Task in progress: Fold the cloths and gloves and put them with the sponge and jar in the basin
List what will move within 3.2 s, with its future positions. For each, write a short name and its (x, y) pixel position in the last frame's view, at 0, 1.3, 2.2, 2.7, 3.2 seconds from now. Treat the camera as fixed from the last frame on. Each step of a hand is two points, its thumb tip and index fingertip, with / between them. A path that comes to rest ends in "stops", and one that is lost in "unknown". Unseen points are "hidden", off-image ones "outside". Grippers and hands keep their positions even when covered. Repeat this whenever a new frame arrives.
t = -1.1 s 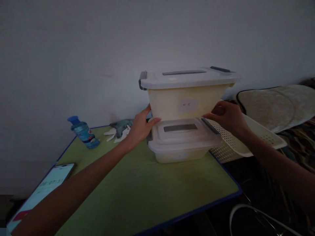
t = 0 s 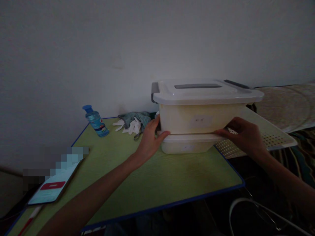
cream plastic storage box with grey latches: (201, 115) (204, 115) (235, 34) (211, 44) (204, 53)
white box lid with grey stripe: (203, 90) (206, 90) outside (221, 3) (209, 22)
cream storage box with latched white lid: (189, 143) (191, 142) (206, 107) (197, 98) (193, 96)
right hand: (214, 130)/(220, 124) (215, 129)/(215, 127) (248, 74)/(246, 85) (226, 70)/(227, 76) (217, 71)/(221, 79)

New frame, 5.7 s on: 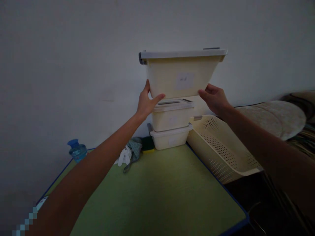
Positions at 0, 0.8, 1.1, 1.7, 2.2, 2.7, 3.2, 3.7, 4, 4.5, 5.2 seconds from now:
cream plastic storage box with grey latches: (182, 77) (185, 179) (179, 180) (176, 184) (175, 185) stops
white box lid with grey stripe: (183, 54) (184, 139) (179, 148) (177, 156) stops
left hand: (166, 93)/(155, 78) (159, 182)/(149, 164) (161, 188)/(149, 168) (158, 191)/(148, 170) (153, 193)/(149, 171) (138, 147)/(139, 143) (151, 153)/(145, 139) (151, 154)/(144, 140) (150, 154)/(145, 140) (150, 154)/(144, 140) (145, 156)/(145, 140)
right hand: (196, 90)/(197, 88) (206, 177)/(207, 162) (198, 183)/(200, 166) (194, 186)/(197, 175) (197, 186)/(198, 176) (208, 142)/(200, 139) (197, 149)/(192, 137) (199, 147)/(194, 137) (199, 146)/(195, 138) (203, 149)/(197, 141) (195, 150)/(192, 138)

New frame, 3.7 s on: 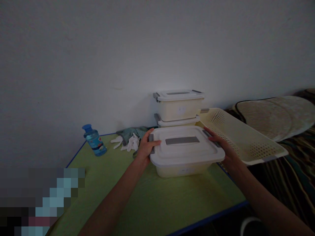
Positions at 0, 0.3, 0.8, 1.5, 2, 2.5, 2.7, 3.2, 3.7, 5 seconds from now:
white box lid with grey stripe: (185, 144) (185, 144) (185, 144) (185, 144) (184, 144) (184, 144) (185, 143) (191, 126) (192, 105) (180, 93)
left hand: (161, 141)/(154, 129) (161, 141)/(154, 129) (161, 141)/(154, 128) (156, 143)/(154, 128) (149, 143)/(152, 132) (150, 139)/(153, 133) (150, 138)/(153, 131) (157, 124)/(155, 111) (165, 100)/(158, 93) unknown
right hand: (208, 137)/(203, 128) (208, 137)/(203, 129) (212, 139)/(206, 132) (204, 139)/(200, 129) (208, 135)/(205, 129) (220, 156)/(217, 143) (219, 155)/(217, 142) (229, 140)/(227, 128) (223, 114)/(222, 105) (203, 93)/(202, 98)

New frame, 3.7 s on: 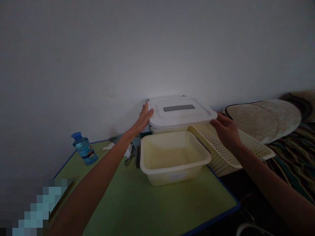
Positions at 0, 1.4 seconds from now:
white box lid with grey stripe: (180, 111) (170, 99)
right hand: (209, 119)/(208, 110) (192, 99)/(191, 103)

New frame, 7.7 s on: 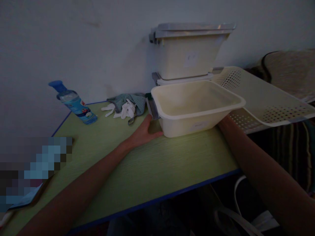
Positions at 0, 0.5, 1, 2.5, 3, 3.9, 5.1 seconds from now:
white gloves: (123, 109) (123, 109) (117, 110) (108, 92) (110, 108) stops
yellow and green sponge: (149, 98) (149, 98) (149, 98) (149, 98) (149, 98) (150, 98) (125, 98)
left hand: (165, 132)/(160, 115) (166, 137)/(162, 116) (139, 117)/(138, 104) (102, 92)/(98, 90) (136, 118)/(138, 112) (155, 108)/(158, 103) (129, 102)/(124, 96)

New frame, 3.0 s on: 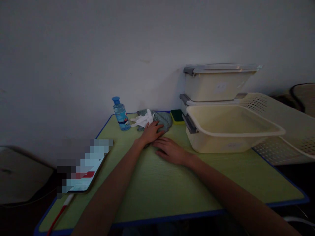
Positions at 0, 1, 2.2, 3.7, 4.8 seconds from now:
yellow and green sponge: (177, 117) (178, 116) (164, 115) (155, 132) (153, 140)
left hand: (163, 131)/(164, 126) (180, 125)/(183, 120) (165, 118)/(160, 112) (147, 134)/(158, 127) (148, 126)/(163, 127)
right hand: (156, 151)/(151, 147) (158, 152)/(154, 149) (158, 147)/(153, 142) (156, 149)/(164, 119) (158, 151)/(162, 130)

